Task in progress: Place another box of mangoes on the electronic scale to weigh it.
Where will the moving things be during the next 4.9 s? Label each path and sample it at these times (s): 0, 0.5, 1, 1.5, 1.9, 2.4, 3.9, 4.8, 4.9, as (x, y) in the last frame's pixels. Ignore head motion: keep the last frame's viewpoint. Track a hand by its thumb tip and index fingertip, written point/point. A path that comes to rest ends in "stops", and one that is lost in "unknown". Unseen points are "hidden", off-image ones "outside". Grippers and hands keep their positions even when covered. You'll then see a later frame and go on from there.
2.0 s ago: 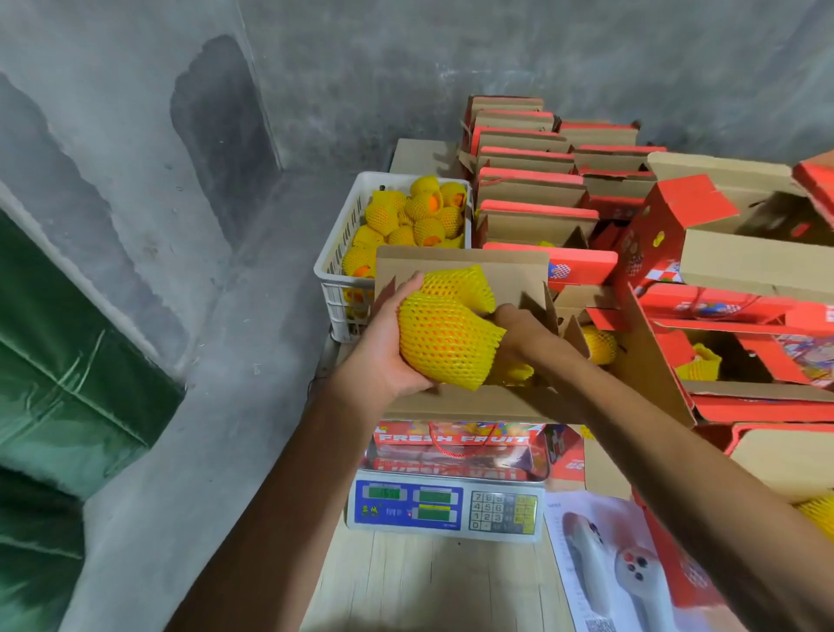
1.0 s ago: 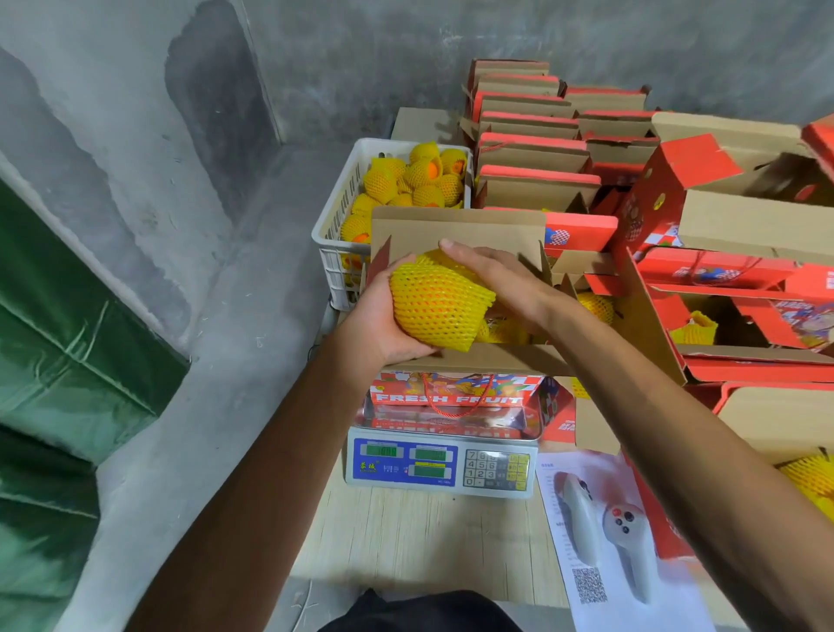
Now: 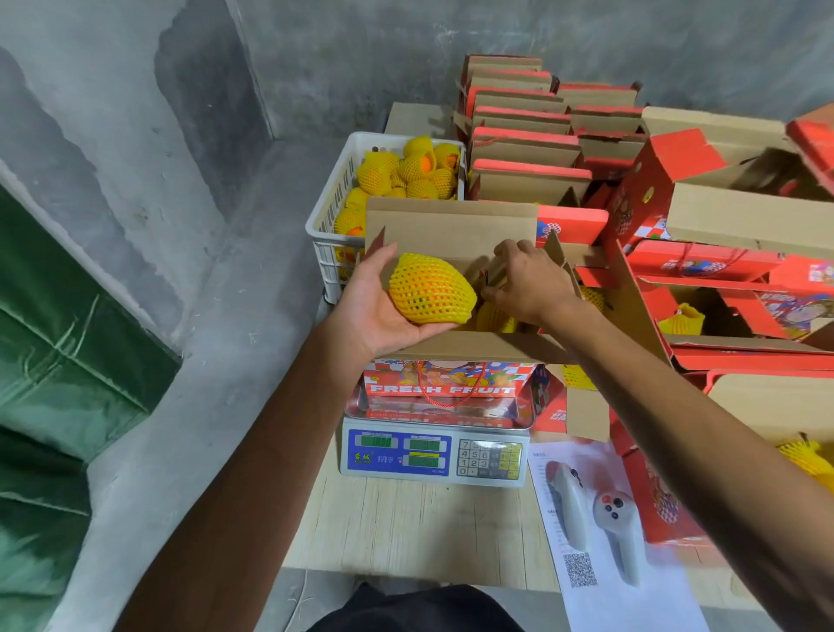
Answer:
mango in yellow foam net: (430, 289) (424, 282) (456, 294) (453, 317) stops
mango in yellow foam net: hidden hidden hidden hidden hidden hidden (407, 234) (395, 208) (391, 209)
left hand: (409, 246)/(433, 276) (427, 253)/(424, 261) (406, 248)/(409, 291) (409, 249)/(412, 283) (415, 246)/(420, 279) (403, 197)/(421, 219) (416, 247)/(399, 230) (406, 218)/(377, 209) (404, 219)/(375, 211)
right hand: (485, 289)/(499, 251) (471, 231)/(453, 239) (441, 312)/(463, 270) (423, 291)/(450, 269) (421, 273)/(441, 261) (421, 223)/(425, 224) (435, 230)/(419, 203) (383, 195)/(401, 191) (381, 200)/(409, 193)

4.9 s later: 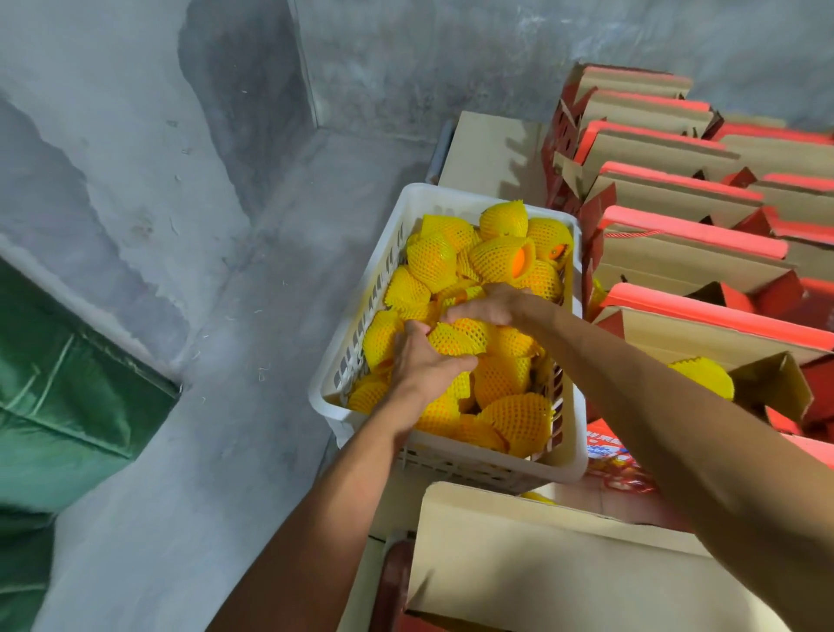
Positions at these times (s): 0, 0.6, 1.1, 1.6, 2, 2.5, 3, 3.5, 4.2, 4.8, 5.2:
mango in yellow foam net: (456, 339) (455, 345) (472, 529) outside outside outside outside outside outside outside outside
mango in yellow foam net: (463, 301) (523, 336) hidden hidden hidden hidden hidden hidden hidden hidden hidden
left hand: (476, 360)/(428, 329) (486, 370)/(427, 323) (544, 550)/(447, 416) outside outside outside outside outside outside outside outside
right hand: (441, 319)/(483, 294) (479, 311)/(498, 275) outside/(697, 505) unknown

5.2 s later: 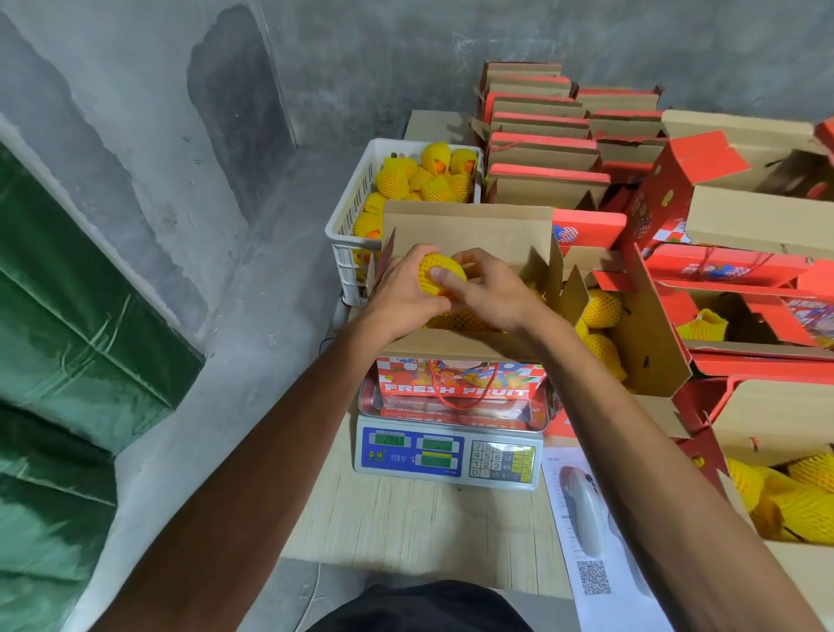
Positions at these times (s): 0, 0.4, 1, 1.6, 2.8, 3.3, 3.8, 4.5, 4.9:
mango in yellow foam net: (440, 274) (441, 271) (425, 275) (432, 277) (451, 308) stops
mango in yellow foam net: hidden (471, 315) (453, 317) (486, 245) (477, 260) (469, 262) (459, 253) (417, 173) (407, 175)
left hand: (454, 304)/(440, 249) (467, 289)/(422, 237) (447, 289)/(406, 244) (453, 293)/(414, 245) (453, 281)/(439, 247) (450, 288)/(439, 251) (458, 287)/(443, 239) (434, 188)/(409, 165) (417, 180)/(393, 163)
right hand: (434, 269)/(448, 266) (476, 251)/(472, 267) (456, 323)/(452, 307) (467, 250)/(500, 228) (457, 274)/(484, 238) (446, 281)/(471, 243) (442, 260)/(460, 229) (427, 144)/(433, 168) (398, 161)/(412, 173)

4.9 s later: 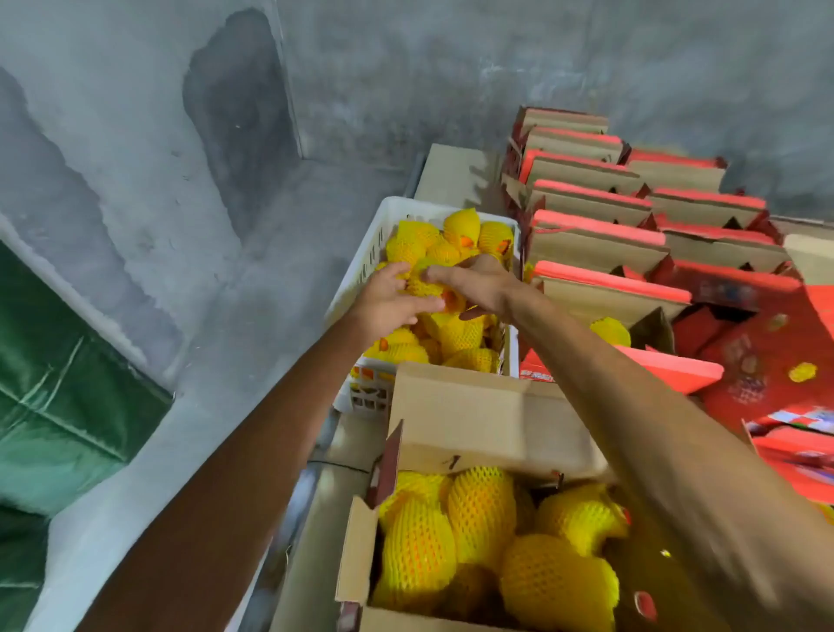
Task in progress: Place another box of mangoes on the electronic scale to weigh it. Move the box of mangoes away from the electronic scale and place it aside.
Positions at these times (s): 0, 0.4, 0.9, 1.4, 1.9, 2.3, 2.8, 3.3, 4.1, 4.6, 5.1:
red cardboard fruit box with mangoes: (502, 534) (502, 534) (502, 534) (502, 534) (498, 536) (510, 570) outside outside outside outside outside
mango in yellow foam net: (430, 280) (430, 332) (440, 327) (440, 327) (440, 327) (440, 327) (440, 327) hidden hidden hidden hidden
left hand: (446, 305)/(414, 266) (408, 312)/(397, 301) (430, 355)/(429, 343) (463, 486)/(456, 437) outside outside unknown
right hand: (422, 274)/(439, 287) (417, 314)/(439, 305) (449, 341)/(469, 359) (482, 424)/(506, 441) (527, 453)/(547, 434) (540, 511)/(569, 482) outside unknown

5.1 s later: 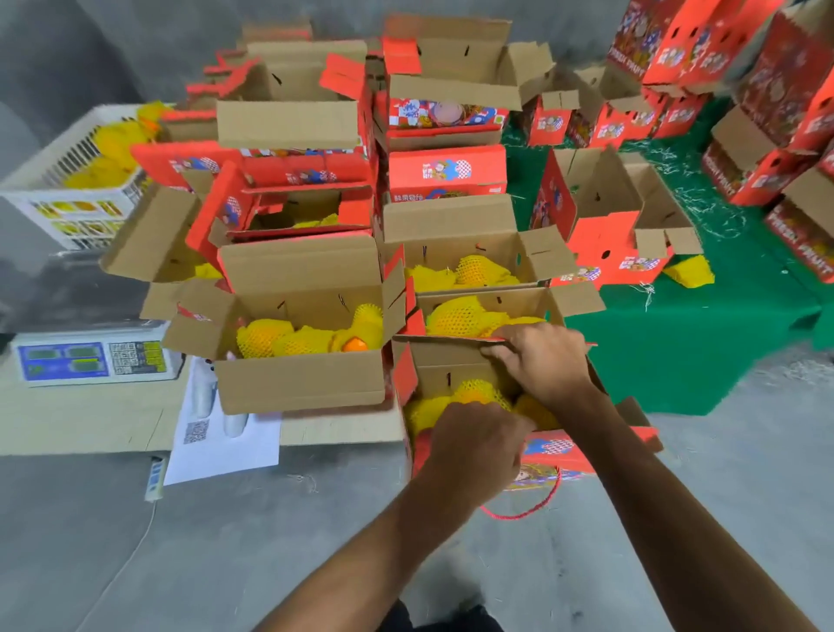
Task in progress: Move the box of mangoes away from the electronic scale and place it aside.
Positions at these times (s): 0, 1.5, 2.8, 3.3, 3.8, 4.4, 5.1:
red cardboard fruit box with mangoes: (508, 417) (483, 347) (460, 341) (460, 350) (460, 349) (461, 344) (469, 349)
left hand: (521, 435)/(517, 427) (483, 358)/(481, 348) (407, 316)/(399, 308) (369, 307)/(379, 314) (355, 319)/(362, 329) (373, 330)/(373, 335) (381, 329)/(363, 312)
right hand: (484, 344)/(499, 344) (462, 276)/(476, 280) (454, 266)/(455, 272) (456, 273)/(458, 272) (455, 272)/(456, 275) (457, 268)/(459, 272) (469, 279)/(467, 277)

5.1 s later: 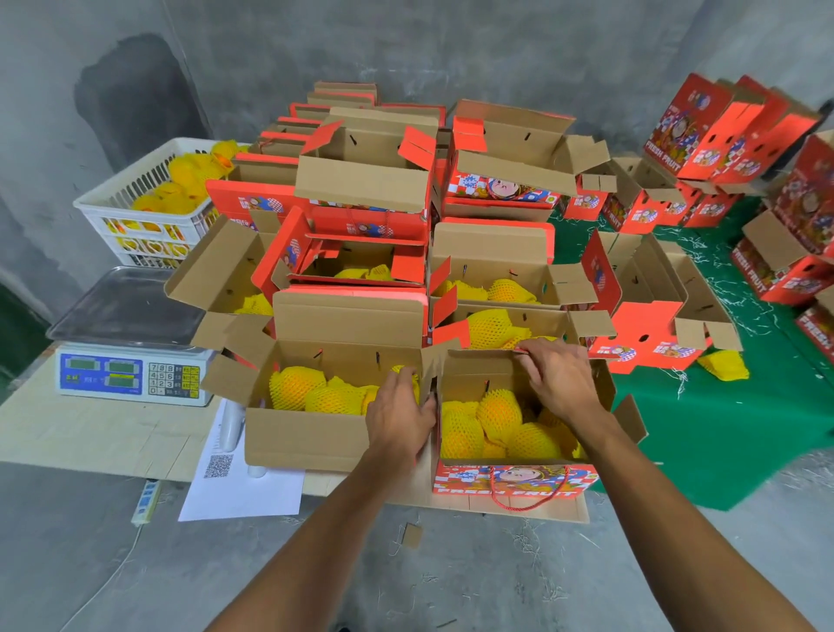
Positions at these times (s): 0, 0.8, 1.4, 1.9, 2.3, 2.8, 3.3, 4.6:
red cardboard fruit box with mangoes: (339, 388) (337, 389) (341, 392) (336, 395) (368, 396) (368, 405) (364, 422) (361, 432)
red cardboard fruit box with mangoes: (358, 267) (358, 267) (358, 267) (358, 267) (354, 268) (366, 303) (370, 317) (366, 325)
left hand: (430, 391)/(413, 370) (455, 340)/(435, 346) (413, 357)/(420, 387) (413, 346)/(419, 367) (349, 285)/(350, 281) (340, 318)/(330, 312) (346, 337)/(345, 338) (340, 354)/(335, 336)
right hand: (524, 353)/(520, 350) (529, 354)/(522, 353) (506, 331)/(504, 340) (425, 308)/(427, 303) (376, 287)/(384, 298) (360, 295)/(368, 275) (367, 295)/(362, 283) (354, 266)/(369, 276)

